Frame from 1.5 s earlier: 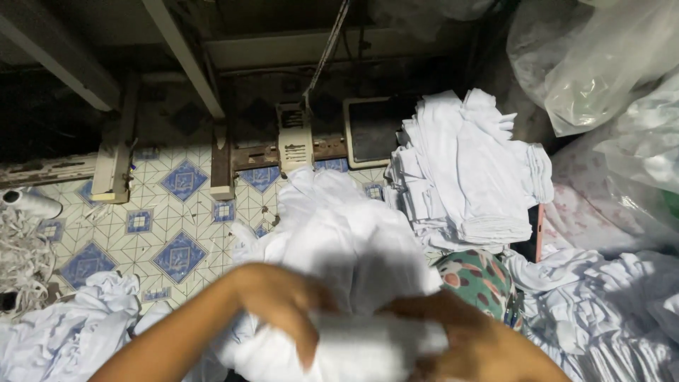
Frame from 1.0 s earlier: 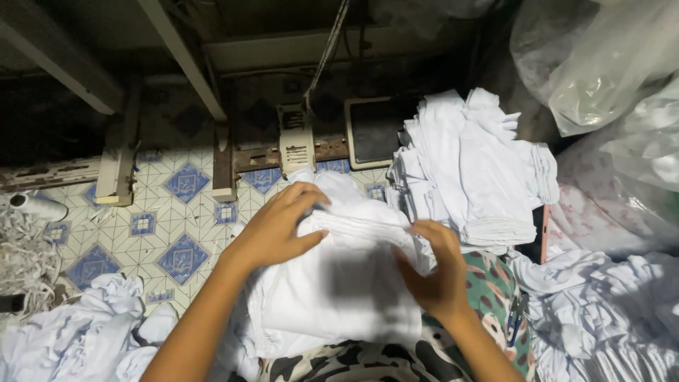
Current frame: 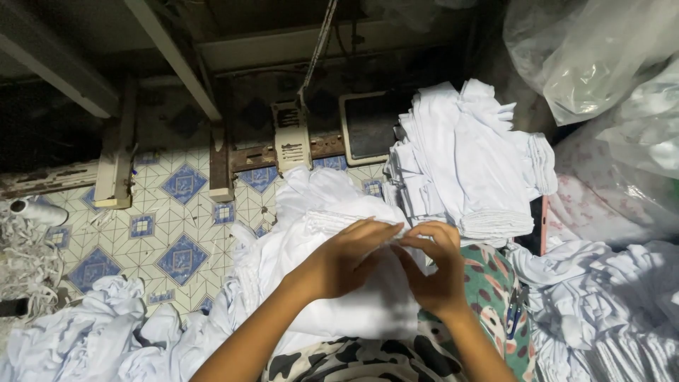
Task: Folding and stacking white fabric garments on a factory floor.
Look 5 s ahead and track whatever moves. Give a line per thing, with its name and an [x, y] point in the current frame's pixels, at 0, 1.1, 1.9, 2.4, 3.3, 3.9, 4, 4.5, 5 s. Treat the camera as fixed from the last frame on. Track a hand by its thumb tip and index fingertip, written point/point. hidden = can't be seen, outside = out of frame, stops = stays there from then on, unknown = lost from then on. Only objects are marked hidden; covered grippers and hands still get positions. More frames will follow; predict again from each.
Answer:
left hand: [375, 255]/[399, 227] [376, 275]/[394, 236] [381, 267]/[403, 234] [375, 268]/[401, 237] [380, 265]/[396, 237] [367, 279]/[391, 251] [362, 284]/[383, 254] [358, 280]/[377, 248] [372, 269]/[400, 234]
right hand: [395, 249]/[398, 242] [398, 249]/[397, 235] [396, 244]/[400, 235] [396, 250]/[408, 230] [392, 266]/[408, 247] [403, 246]/[410, 240] [403, 244]/[406, 228] [395, 237]/[395, 225] [396, 249]/[406, 233]

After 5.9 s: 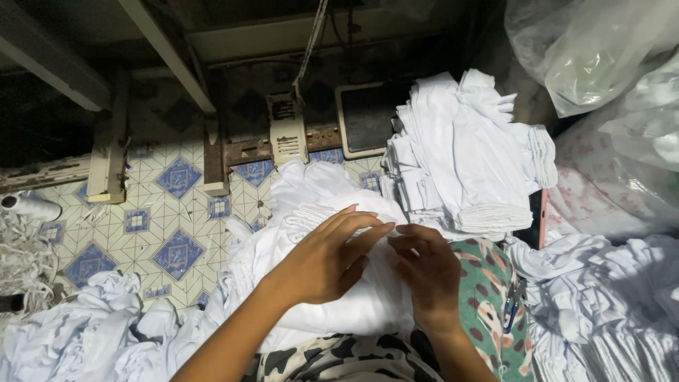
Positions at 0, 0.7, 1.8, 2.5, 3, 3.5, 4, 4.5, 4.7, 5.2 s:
left hand: [363, 259]/[389, 227] [354, 271]/[384, 238] [366, 270]/[390, 228] [358, 271]/[380, 228] [357, 267]/[379, 226] [359, 262]/[378, 229] [353, 264]/[380, 224] [345, 275]/[369, 232] [335, 280]/[366, 241] [331, 282]/[362, 239]
right hand: [389, 258]/[402, 231] [403, 230]/[403, 236] [391, 243]/[400, 221] [396, 243]/[396, 215] [390, 250]/[399, 201] [384, 249]/[400, 205] [381, 254]/[394, 223] [385, 248]/[385, 235] [386, 224]/[385, 217] [384, 221]/[384, 208]

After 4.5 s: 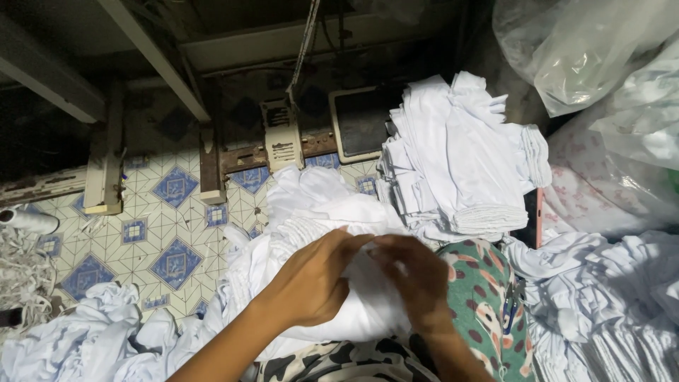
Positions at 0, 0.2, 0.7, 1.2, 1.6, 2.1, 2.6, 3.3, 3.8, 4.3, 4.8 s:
left hand: [339, 280]/[362, 236] [329, 285]/[359, 246] [325, 288]/[355, 243] [329, 277]/[356, 234] [324, 274]/[351, 235] [333, 273]/[358, 230] [326, 281]/[358, 246] [313, 301]/[347, 259] [311, 291]/[345, 245] [319, 286]/[350, 237] [320, 276]/[347, 234]
right hand: [379, 251]/[379, 239] [381, 228]/[379, 221] [378, 225]/[378, 212] [368, 250]/[382, 214] [374, 267]/[368, 215] [375, 248]/[375, 219] [396, 237]/[376, 225] [354, 243]/[363, 232] [365, 230]/[370, 215] [362, 259]/[373, 223] [367, 255]/[372, 231]

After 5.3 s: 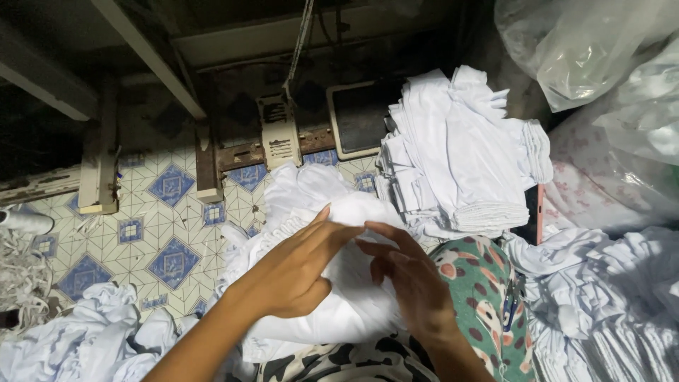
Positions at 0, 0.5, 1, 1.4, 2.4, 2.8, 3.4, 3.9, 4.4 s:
stack of white garments: [327, 273] [327, 280] [325, 275] [324, 275] [341, 272] [344, 271] [344, 274] stops
left hand: [321, 275]/[357, 235] [298, 323]/[340, 276] [306, 303]/[344, 253] [315, 296]/[352, 240] [326, 269]/[372, 233] [356, 282]/[380, 230] [360, 283]/[371, 225] [363, 283]/[372, 224] [367, 297]/[382, 236]
right hand: [398, 250]/[369, 228] [343, 261]/[342, 260] [373, 237]/[368, 223] [359, 253]/[367, 219] [411, 267]/[403, 252] [474, 309]/[475, 322] [383, 328]/[381, 318] [372, 332]/[371, 329] [373, 327]/[374, 324]

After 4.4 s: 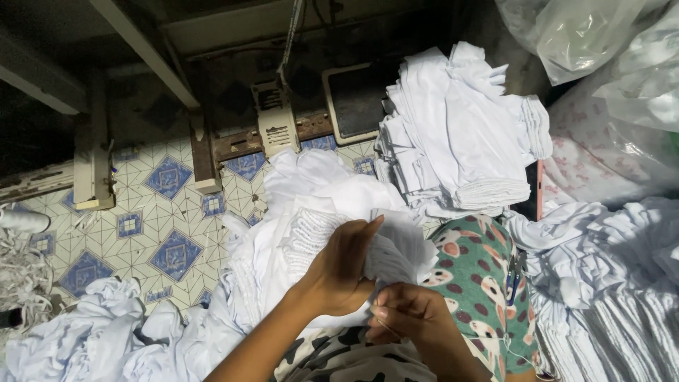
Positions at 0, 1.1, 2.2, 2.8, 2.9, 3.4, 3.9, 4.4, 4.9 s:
left hand: [368, 280]/[381, 219] [364, 279]/[375, 221] [365, 276]/[377, 220] [363, 279]/[375, 224] [363, 278]/[375, 224] [366, 283]/[382, 230] [360, 271]/[381, 237] [363, 278]/[372, 245] [352, 276]/[367, 245]
right hand: [376, 309]/[376, 306] [385, 303]/[380, 300] [389, 311]/[377, 295] [390, 293]/[379, 289] [390, 302]/[379, 291] [393, 296]/[382, 291] [377, 275]/[377, 251] [377, 275]/[377, 261] [375, 278]/[376, 264]

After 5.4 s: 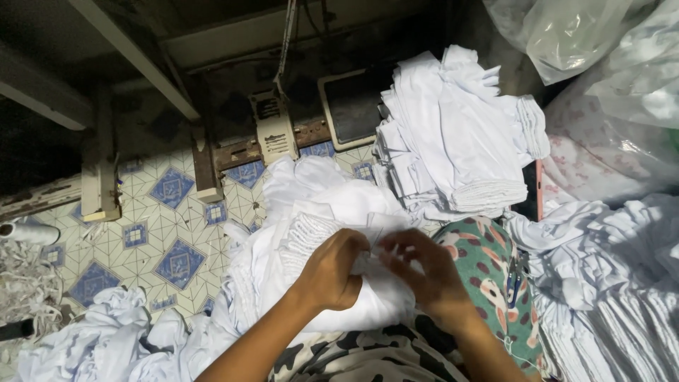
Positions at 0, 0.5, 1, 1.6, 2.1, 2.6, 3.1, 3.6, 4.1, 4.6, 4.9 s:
thin white string: [501, 340] hidden hidden hidden hidden hidden hidden [405, 265] [397, 262] hidden hidden
left hand: [346, 275]/[365, 253] [346, 278]/[361, 259] [354, 281]/[371, 262] [362, 263]/[370, 251] [354, 262]/[364, 252] [332, 269]/[348, 254] [383, 270]/[398, 257] [379, 268]/[389, 255] [373, 283]/[387, 256] [370, 292]/[383, 269] [367, 299]/[385, 283]
right hand: [380, 259]/[380, 251] [427, 237]/[427, 236] [393, 247]/[388, 244] [383, 256]/[380, 257] [444, 249]/[438, 255] unknown

